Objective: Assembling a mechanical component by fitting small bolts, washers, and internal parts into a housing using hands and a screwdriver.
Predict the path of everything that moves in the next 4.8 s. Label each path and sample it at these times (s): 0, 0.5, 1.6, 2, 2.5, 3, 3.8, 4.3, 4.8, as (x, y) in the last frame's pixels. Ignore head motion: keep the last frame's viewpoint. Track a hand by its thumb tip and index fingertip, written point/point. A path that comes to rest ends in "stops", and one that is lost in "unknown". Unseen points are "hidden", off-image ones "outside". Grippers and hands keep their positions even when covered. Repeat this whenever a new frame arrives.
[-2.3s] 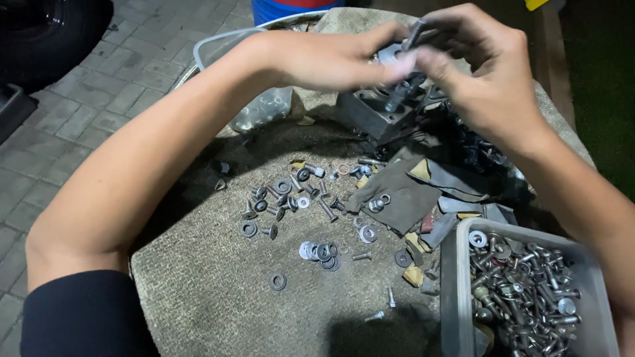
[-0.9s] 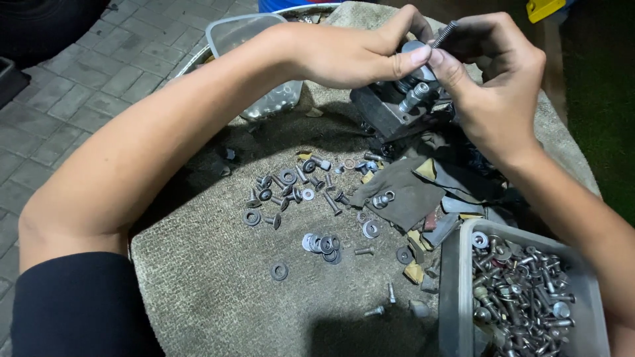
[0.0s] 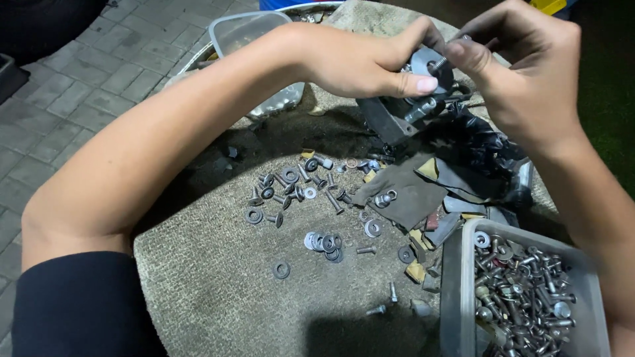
large flat silver washer: (429, 67) (429, 70) (430, 67) (431, 63) (436, 62) (446, 194) (369, 291) stops
left hand: (436, 90)/(433, 59) (437, 97)/(435, 62) (431, 86)/(449, 45) (414, 106)/(430, 36) (416, 104)/(428, 44) (406, 102)/(394, 80) (410, 114)/(394, 73) (413, 106)/(393, 85) (410, 111)/(376, 77)
right hand: (445, 39)/(458, 39) (443, 43)/(452, 46) (448, 97)/(449, 13) (443, 84)/(436, 5) (440, 86)/outside (488, 111)/(469, 90) (406, 232)/(396, 238) (387, 243)/(395, 235) (403, 267)/(409, 239)

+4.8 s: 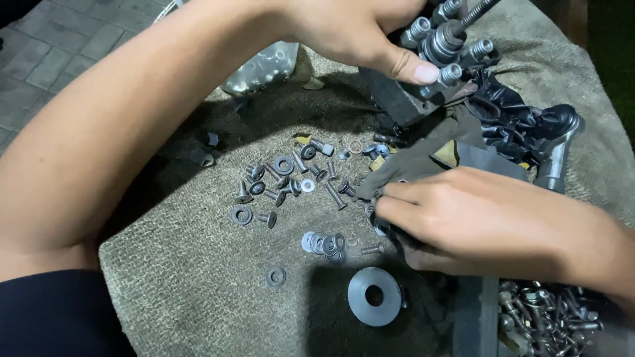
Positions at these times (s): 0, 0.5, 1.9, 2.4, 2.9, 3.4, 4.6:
small silver washer: (381, 224) (382, 226) hidden (512, 19) (516, 2) (460, 33) hidden
left hand: (429, 79)/(387, 35) (432, 77)/(449, 10) (429, 95)/outside (438, 89)/(462, 17) (452, 72)/(449, 19) (449, 71)/(449, 18) (446, 74)/outside
right hand: (413, 262)/(421, 233) (424, 227)/(420, 235) (524, 103)/(510, 71) (515, 11)/(523, 11) outside (504, 31)/(498, 17) outside

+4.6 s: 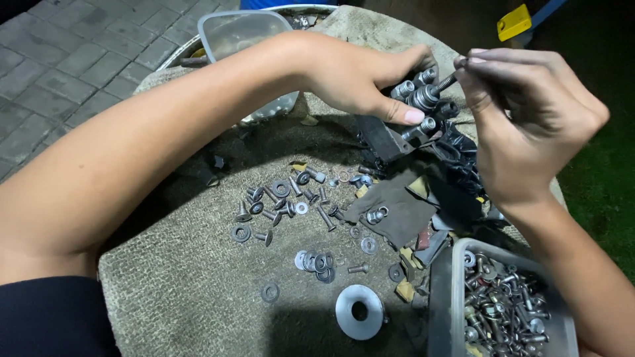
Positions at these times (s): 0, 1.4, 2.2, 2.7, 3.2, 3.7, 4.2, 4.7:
dark metal housing with studs and threaded rod: (405, 119) (405, 116) (404, 112) (397, 111) (397, 113) stops
large flat silver washer: (359, 311) (360, 308) (498, 30) (418, 73) (423, 89) (415, 77) (413, 87) (413, 87)
left hand: (419, 122)/(424, 43) (416, 115)/(421, 58) (414, 114)/(417, 37) (413, 114)/(414, 32) (409, 114)/(411, 41) (438, 72)/(415, 54) (440, 61)/(406, 43) (438, 59)/(426, 55)
right hand: (462, 60)/(472, 62) (385, 321)/(356, 279) (511, 33)/(528, 15) (437, 133)/(425, 81) (429, 122)/(426, 100) (425, 131)/(425, 108) (423, 117)/(417, 91) (424, 120)/(417, 91)

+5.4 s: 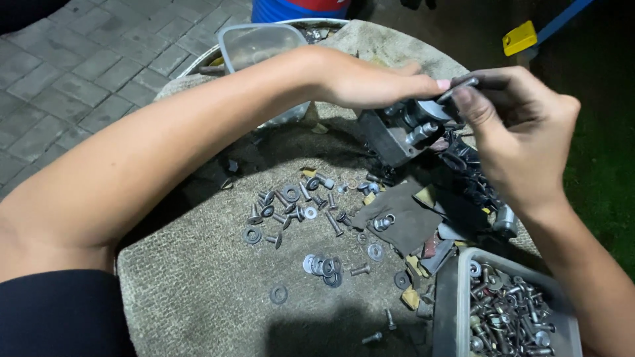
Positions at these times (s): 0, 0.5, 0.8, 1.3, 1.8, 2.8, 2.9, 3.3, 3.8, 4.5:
large flat silver washer: (434, 107) (433, 104) (431, 106) (434, 100) (479, 136) (386, 281) (386, 281) (384, 282) (390, 282) (436, 113)
left hand: (449, 81)/(430, 66) (449, 75)/(435, 63) (453, 75)/(448, 99) (455, 64)/(465, 81) (437, 52)/(454, 35) (439, 58)/(461, 38) (439, 61)/(459, 40) (437, 66)/(461, 44) (443, 61)/(460, 42) (440, 56)/(460, 39)
right hand: (454, 90)/(460, 83) (451, 81)/(460, 77) (437, 101)/(463, 76) (426, 118)/(461, 54) (490, 181)/(528, 107) (484, 76)/(488, 62) (517, 99)/(535, 92) (390, 333)/(385, 278) (395, 287)/(394, 280) (443, 114)/(444, 95)

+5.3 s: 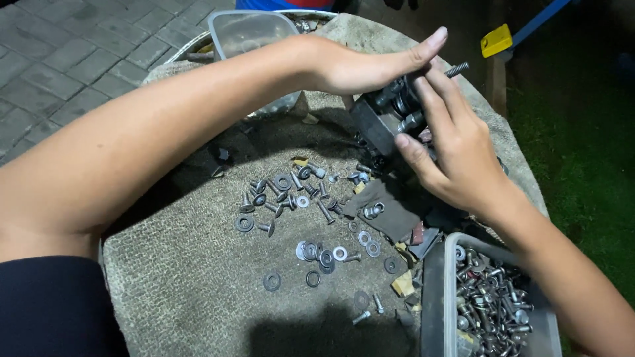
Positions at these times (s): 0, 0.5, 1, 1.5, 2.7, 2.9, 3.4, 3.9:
left hand: (431, 50)/(447, 30) (458, 72)/(468, 64) (453, 74)/(445, 64) (450, 77)/(445, 61) (446, 82)/(446, 67) (446, 81)/(445, 68) (453, 83)/(447, 66) (453, 87)/(443, 72)
right hand: (399, 137)/(416, 80) (401, 130)/(409, 84) (401, 131)/(417, 95) (414, 121)/(428, 94) (413, 126)/(413, 96) (410, 125)/(411, 95) (410, 126)/(411, 93) (411, 130)/(409, 100)

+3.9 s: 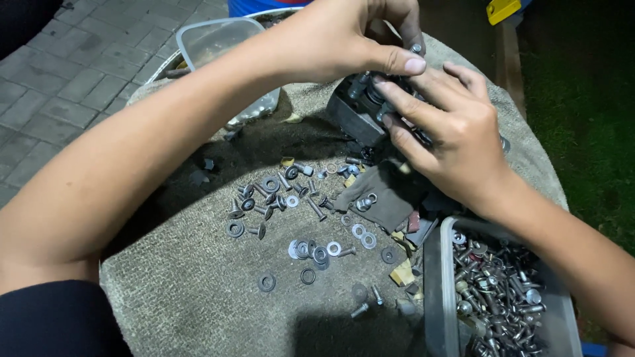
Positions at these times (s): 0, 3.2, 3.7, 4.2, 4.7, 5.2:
small steel nut: (372, 198) (377, 192) (377, 191) (431, 51) (426, 42) (426, 48)
right hand: (389, 118)/(381, 88) (381, 208)/(370, 187) (385, 208)/(386, 197) (438, 70)/(427, 40) (432, 45)/(421, 23) (424, 43)/(415, 32)

